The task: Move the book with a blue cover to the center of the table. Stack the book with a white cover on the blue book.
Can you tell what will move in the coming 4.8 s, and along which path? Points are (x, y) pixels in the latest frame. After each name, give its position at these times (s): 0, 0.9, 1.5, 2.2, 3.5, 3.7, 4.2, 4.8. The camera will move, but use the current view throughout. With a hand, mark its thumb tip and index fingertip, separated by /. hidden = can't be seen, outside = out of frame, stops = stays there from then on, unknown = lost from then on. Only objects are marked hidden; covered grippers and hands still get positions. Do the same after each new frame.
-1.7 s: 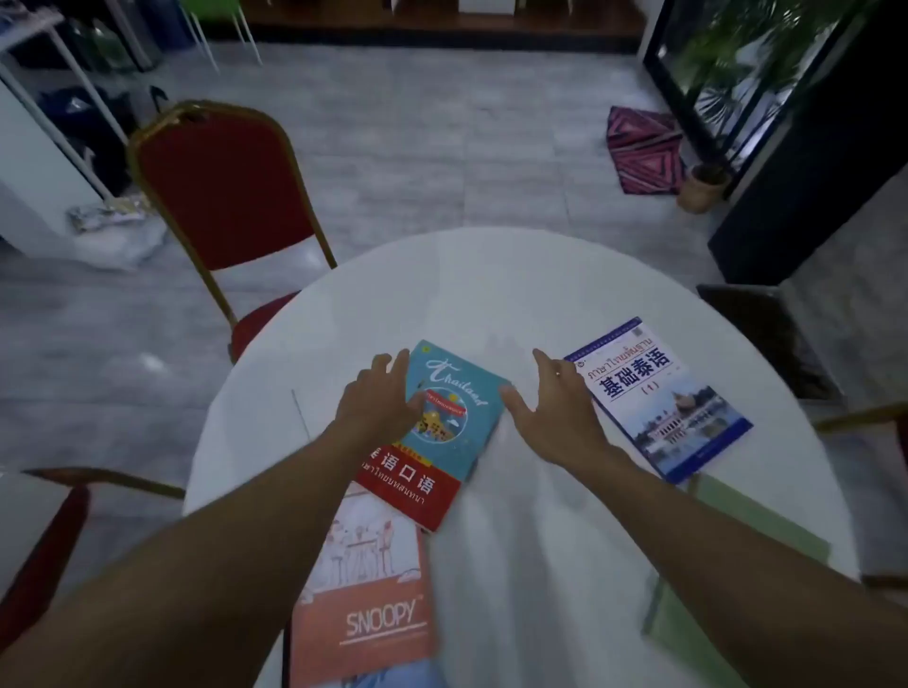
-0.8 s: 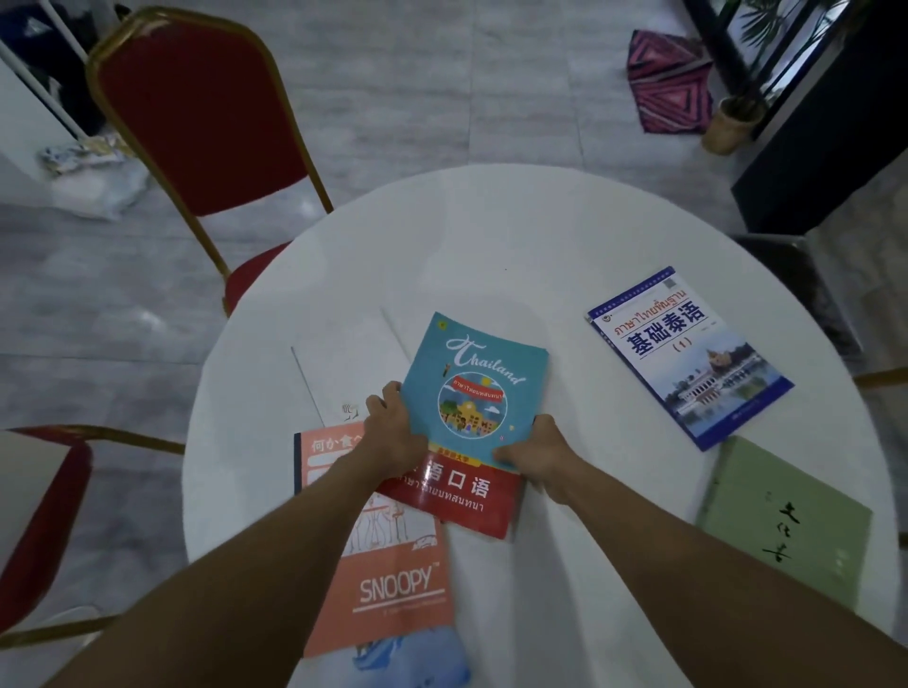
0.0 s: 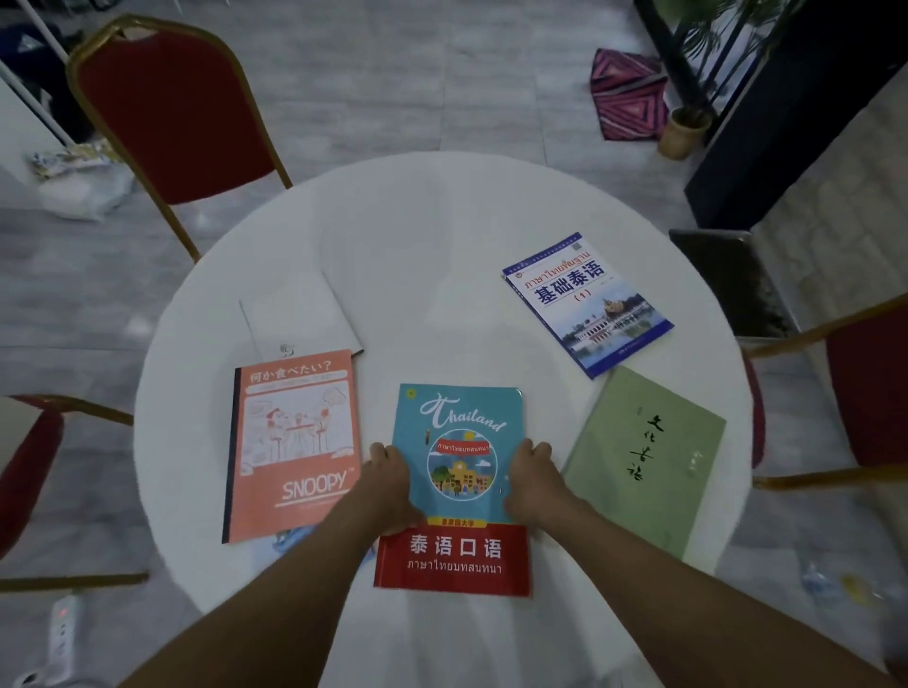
teal and red Thailand book: (457, 485) (457, 513) (457, 513) (457, 513) (457, 513) (457, 513) (457, 513) hidden
white and blue Thai textbook: (586, 304) (586, 304) (586, 304) (556, 300) (473, 478) (473, 485) (470, 501) (468, 504)
left hand: (427, 516)/(398, 456) (472, 439)/(443, 407) (557, 336)/(525, 324) (547, 320)/(513, 311) (436, 495)/(408, 456) (433, 503)/(404, 467) (434, 521)/(401, 476) (440, 531)/(404, 482)
right hand: (504, 500)/(524, 446) (535, 455)/(554, 420) (601, 340)/(632, 317) (572, 345)/(624, 324) (520, 530)/(528, 494) (513, 540)/(531, 477) (500, 525)/(523, 487) (495, 523)/(529, 472)

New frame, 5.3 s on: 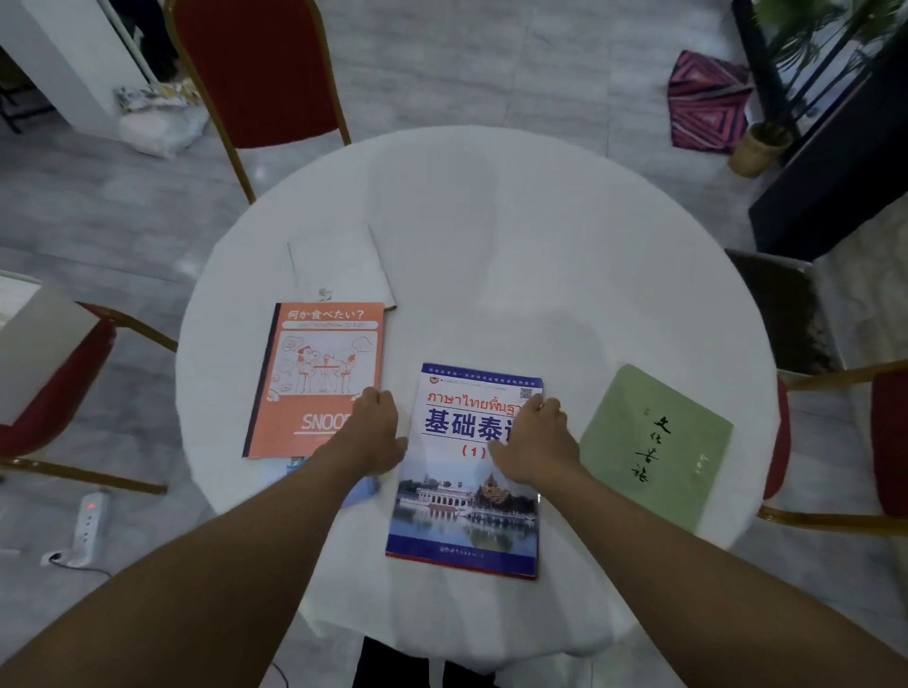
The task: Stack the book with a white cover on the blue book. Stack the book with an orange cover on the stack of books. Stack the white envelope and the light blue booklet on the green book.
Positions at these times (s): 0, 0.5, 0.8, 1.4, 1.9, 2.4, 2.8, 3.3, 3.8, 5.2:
orange Snoopy notebook: (318, 377) (331, 382) (331, 383) (374, 380) (464, 462) stops
left hand: (408, 436)/(388, 397) (302, 389)/(276, 371) (296, 385)/(264, 365) (336, 380)/(318, 340) (426, 448)/(408, 422) (436, 447)/(416, 423) (437, 452)/(417, 420) (437, 450)/(414, 418) (418, 410)/(396, 383) (317, 317)/(299, 320)
right hand: (487, 439)/(537, 396) (357, 398)/(383, 375) (345, 408)/(369, 373) (398, 408)/(418, 356) (497, 467)/(528, 435) (509, 468)/(537, 441) (507, 470)/(533, 447) (504, 469)/(532, 446) (497, 427)/(523, 403) (358, 324)/(380, 304)

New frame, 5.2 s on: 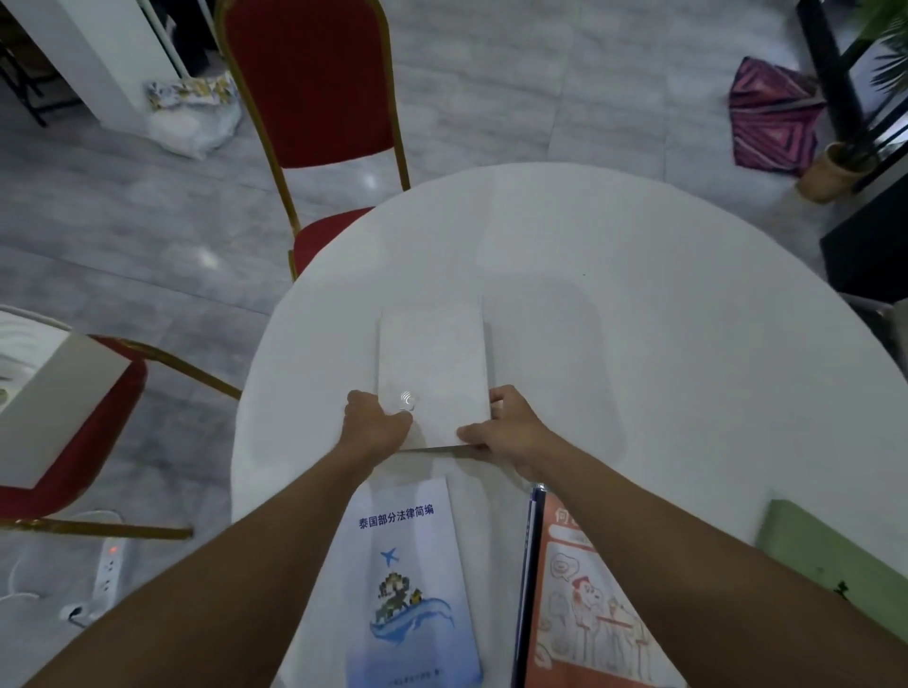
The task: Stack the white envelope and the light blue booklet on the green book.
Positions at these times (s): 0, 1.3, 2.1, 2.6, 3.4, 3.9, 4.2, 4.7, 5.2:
thin white book (envelope): (433, 376) (405, 606) (411, 593) (431, 579) (796, 615) (871, 664) (859, 669) stops
light blue booklet: (407, 586) (407, 586) (421, 618) (469, 559) outside outside outside outside (854, 666)
left hand: (403, 419)/(377, 414) (373, 623)/(330, 608) (454, 532)/(403, 520) (441, 540)/(418, 547) (728, 539)/(712, 521) (788, 597)/(781, 583) (782, 606)/(756, 583) (764, 629)/(763, 596) (793, 618)/(773, 596)
right hand: (456, 435)/(479, 404) (441, 624)/(461, 578) (452, 588)/(431, 566) (493, 570)/(494, 522) outside outside outside outside (876, 674)/outside

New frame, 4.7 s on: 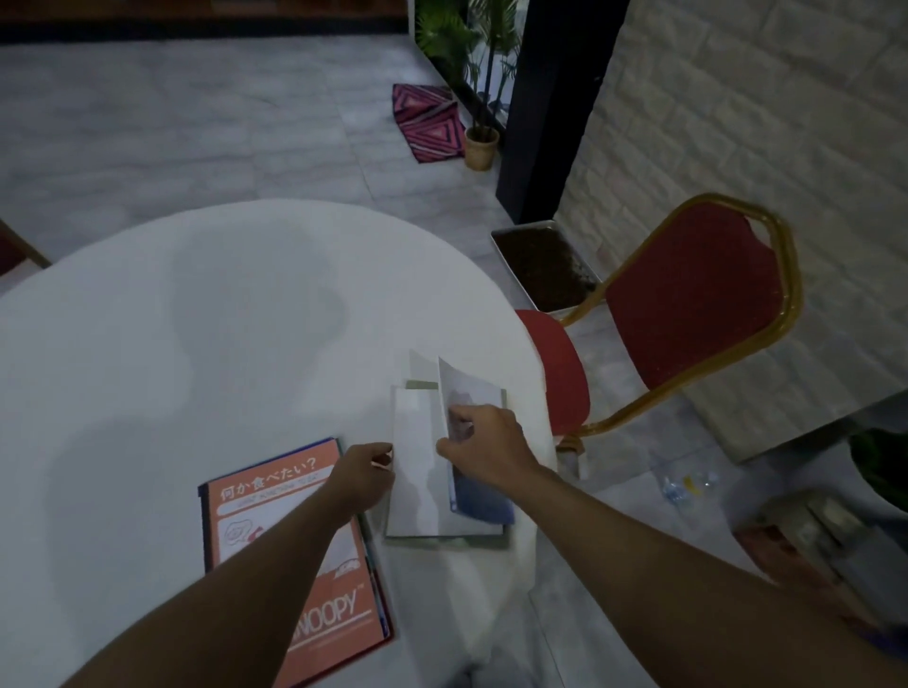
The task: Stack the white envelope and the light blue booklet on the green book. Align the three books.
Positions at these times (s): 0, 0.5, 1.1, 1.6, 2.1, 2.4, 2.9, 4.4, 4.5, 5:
teal and red Thailand book: hidden hidden hidden hidden hidden hidden (279, 565) (217, 458) (221, 458) (217, 442)
white and blue Thai textbook: hidden hidden hidden hidden hidden hidden (285, 567) (229, 463) (234, 463) (230, 451)
orange Snoopy notebook: (292, 559) (292, 559) (292, 559) (292, 559) (292, 559) (290, 565) (285, 568) (224, 482) (226, 483) (218, 466)
light blue booklet: (474, 443) (460, 461) (456, 460) stops
left hand: (387, 476)/(394, 454) (403, 455)/(403, 450) (413, 453)/(400, 426) (361, 450)/(341, 416) (249, 530)/(212, 522) (246, 549)/(205, 545) (235, 542)/(207, 535) (160, 492)/(126, 456) (162, 493)/(129, 455) (169, 452)/(136, 429)
right hand: (442, 445)/(453, 444) (471, 457)/(503, 437) (463, 458)/(499, 450) (436, 438)/(474, 399) (323, 507)/(369, 452) (317, 530)/(345, 500) (311, 533)/(332, 492) (280, 461)/(281, 421) (282, 460)/(283, 421) (277, 436)/(290, 410)

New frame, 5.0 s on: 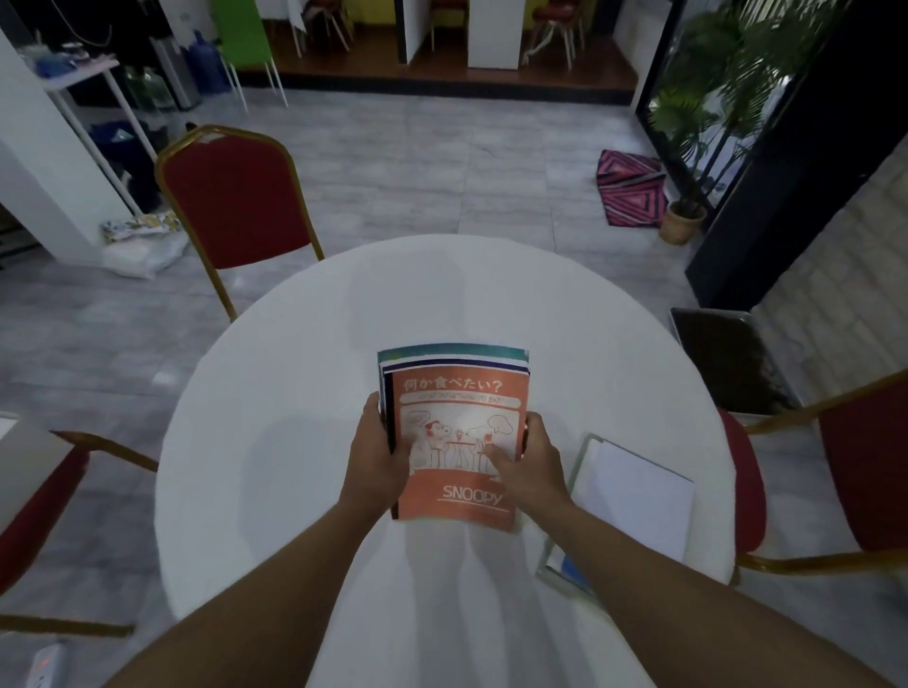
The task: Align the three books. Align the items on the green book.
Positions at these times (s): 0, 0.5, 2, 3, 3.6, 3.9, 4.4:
teal and red Thailand book: (455, 427) (442, 463) hidden hidden hidden hidden hidden
white and blue Thai textbook: (455, 437) (441, 467) hidden hidden hidden hidden hidden
orange Snoopy notebook: (455, 447) (442, 465) (447, 472) stops
thin white book (envelope): (619, 521) (619, 521) (620, 527) (647, 496) (648, 497) (645, 498) (641, 494)
light blue booklet: (630, 522) (630, 522) (628, 532) (650, 503) stops
green book with calligraphy: (620, 521) (620, 521) (620, 531) (646, 472) (647, 472) (646, 474) (641, 483)
left hand: (422, 421)/(408, 395) (403, 440)/(395, 437) (591, 524)/(565, 508) (594, 494)/(593, 440) (595, 495)/(598, 442) (597, 498)/(597, 444) (594, 480)/(584, 451)
right hand: (487, 439)/(502, 421) (474, 454)/(491, 447) (636, 545)/(649, 549) (659, 511)/(695, 468) (661, 519)/(687, 472) (653, 517)/(687, 473) (660, 501)/(691, 479)

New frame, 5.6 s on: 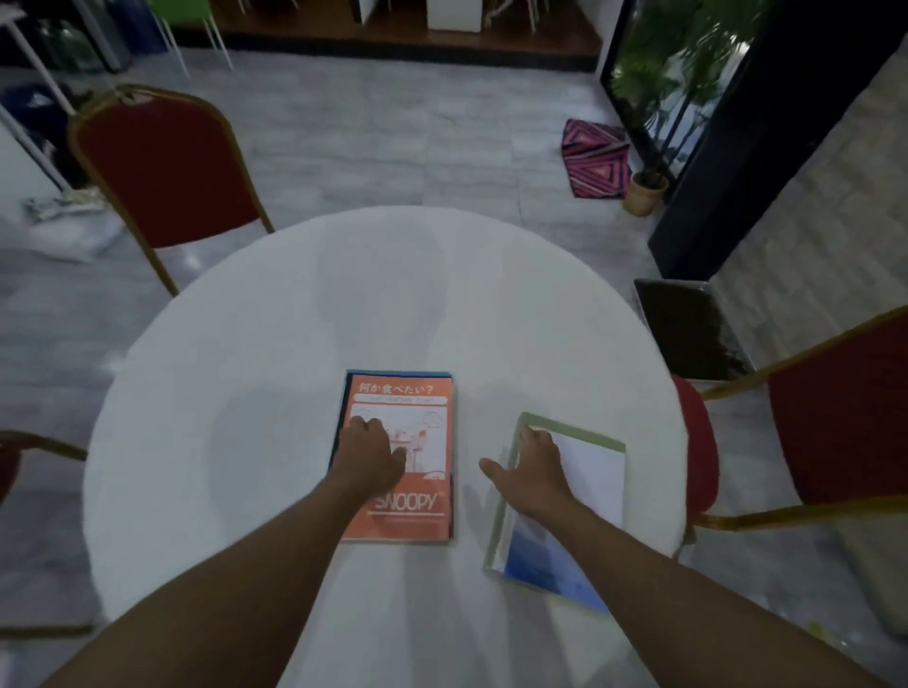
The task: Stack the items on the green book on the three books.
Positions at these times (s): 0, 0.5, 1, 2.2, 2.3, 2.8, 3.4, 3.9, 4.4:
orange Snoopy notebook: (396, 452) (387, 453) (398, 418) (402, 350) stops
thin white book (envelope): (558, 512) (558, 512) (558, 512) (558, 512) (558, 512) (558, 512) (563, 512) (535, 476) (426, 354)
light blue booklet: (567, 516) (567, 516) (567, 516) (567, 516) (567, 516) (567, 516) (571, 517) (540, 480) (432, 356)
green book with calligraphy: (559, 508) (559, 508) (559, 508) (559, 508) (559, 508) (559, 508) (560, 508) (532, 472) (429, 359)
left hand: (402, 443)/(372, 424) (354, 476)/(335, 463) (364, 427)/(344, 415) (387, 359)/(370, 335) (400, 371)/(383, 345) (503, 475)/(472, 457) (528, 509)/(498, 499) (498, 470)/(478, 463) (395, 354)/(383, 359)
right hand: (480, 457)/(526, 425) (403, 485)/(438, 465) (418, 451)/(449, 422) (439, 356)/(483, 341) (454, 366)/(500, 349) (559, 469)/(618, 456) (563, 511)/(597, 516) (537, 475)/(579, 473) (447, 359)/(466, 359)

